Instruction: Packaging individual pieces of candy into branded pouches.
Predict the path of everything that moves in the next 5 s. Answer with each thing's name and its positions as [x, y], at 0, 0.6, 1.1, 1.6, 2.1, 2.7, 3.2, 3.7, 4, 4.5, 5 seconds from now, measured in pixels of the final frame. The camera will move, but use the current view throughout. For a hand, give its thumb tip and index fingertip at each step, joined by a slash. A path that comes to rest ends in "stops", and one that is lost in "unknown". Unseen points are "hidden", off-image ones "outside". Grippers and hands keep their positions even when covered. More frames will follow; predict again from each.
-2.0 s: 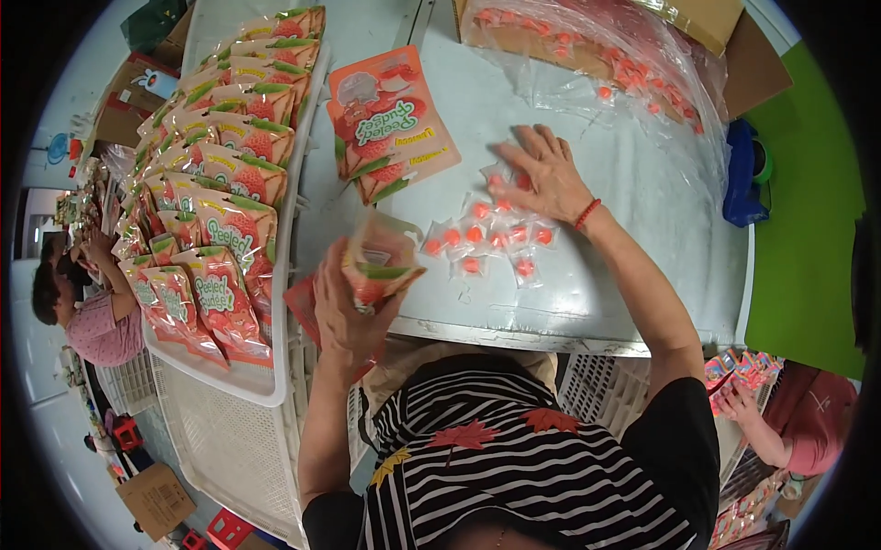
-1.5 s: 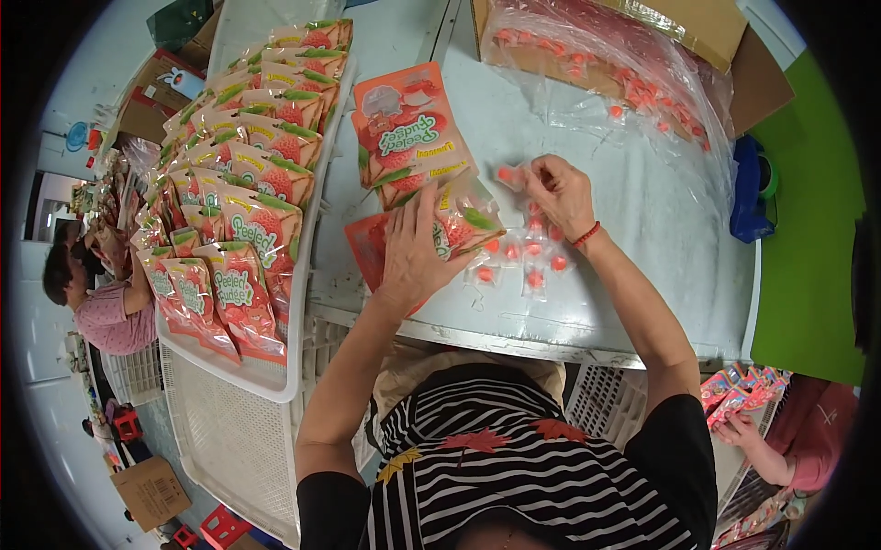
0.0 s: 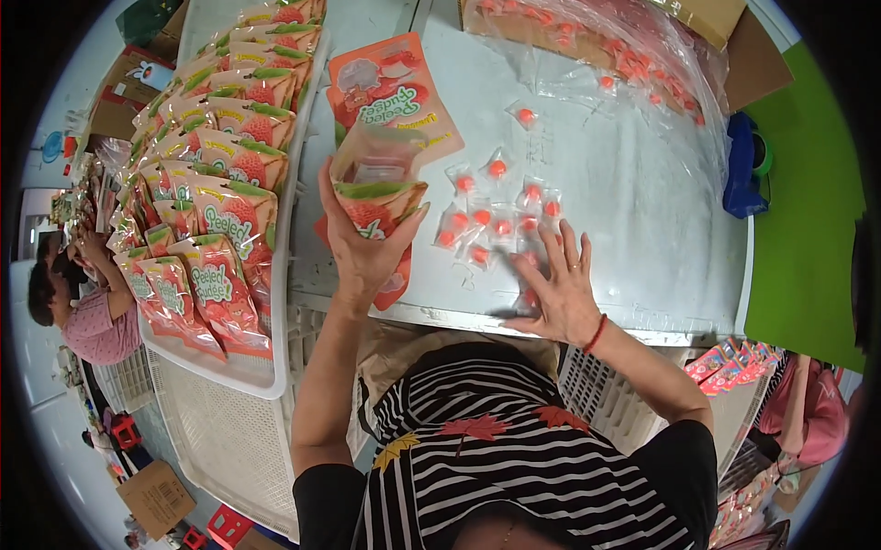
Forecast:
pink strawberry candy pouch: [374, 209] [400, 218] [422, 211] [437, 210] [355, 207] [357, 252] [385, 214] [420, 230] [423, 222] [411, 222] [432, 227]
handful of wrapped red candies: [529, 241] [528, 175] [488, 193] hidden hidden hidden hidden hidden hidden hidden hidden
handful of wrapped red candies: [465, 225] [465, 225] [465, 225] [465, 225] [465, 225] [449, 193] [454, 167] hidden hidden hidden hidden
left hand: [421, 214]/[336, 160] [440, 232]/[378, 173] [468, 236]/[439, 167] [492, 221]/[426, 148] [413, 218]/[326, 166] [401, 263]/[306, 222] [429, 231]/[358, 182] [472, 244]/[397, 171] [466, 237]/[381, 169] [464, 242]/[353, 191] [494, 245]/[414, 174]
right hand: [507, 311]/[518, 250] [519, 187]/[526, 171] [488, 194]/[490, 177] [448, 139]/[445, 111] [533, 120]/[534, 110] [427, 236]/[429, 175] [467, 156]/[468, 143] [397, 156]/[419, 145] [448, 164]/[444, 154] [520, 192]/[530, 178] [444, 208]/[441, 196]

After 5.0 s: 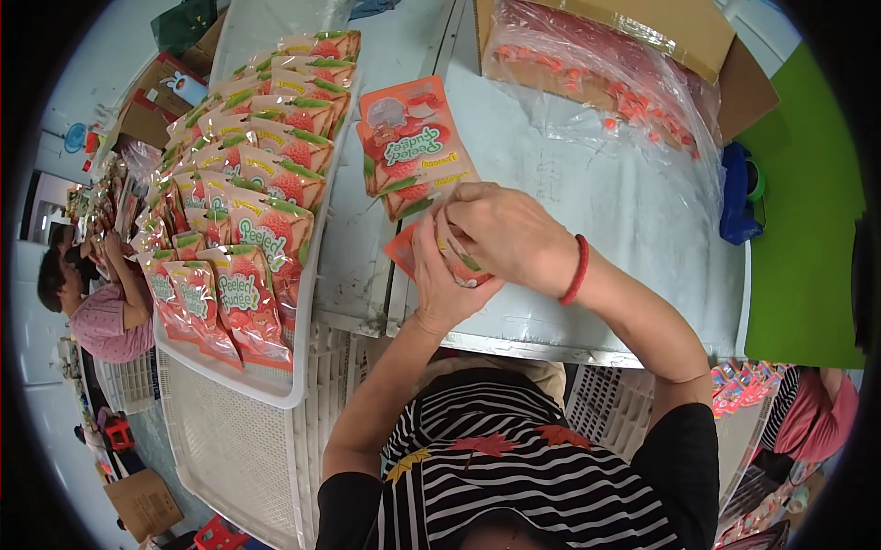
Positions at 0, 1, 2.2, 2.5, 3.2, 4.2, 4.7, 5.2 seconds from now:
pink strawberry candy pouch: [452, 253] [458, 268] [470, 290] [452, 296] [210, 370] [227, 335] stops
left hand: [506, 272]/[438, 205] [439, 210]/[447, 225] [444, 248]/[449, 253] [433, 253]/[432, 266] [179, 326]/[185, 325] [201, 317]/[188, 317] [409, 194]/[409, 174] [409, 183]/[394, 184]
right hand: [465, 235]/[462, 225] [512, 293]/[508, 265] [499, 284]/[505, 254] [481, 284]/[501, 263] [267, 338]/[254, 305] [308, 314]/[303, 282] [468, 307]/[464, 292] [459, 240]/[454, 222]

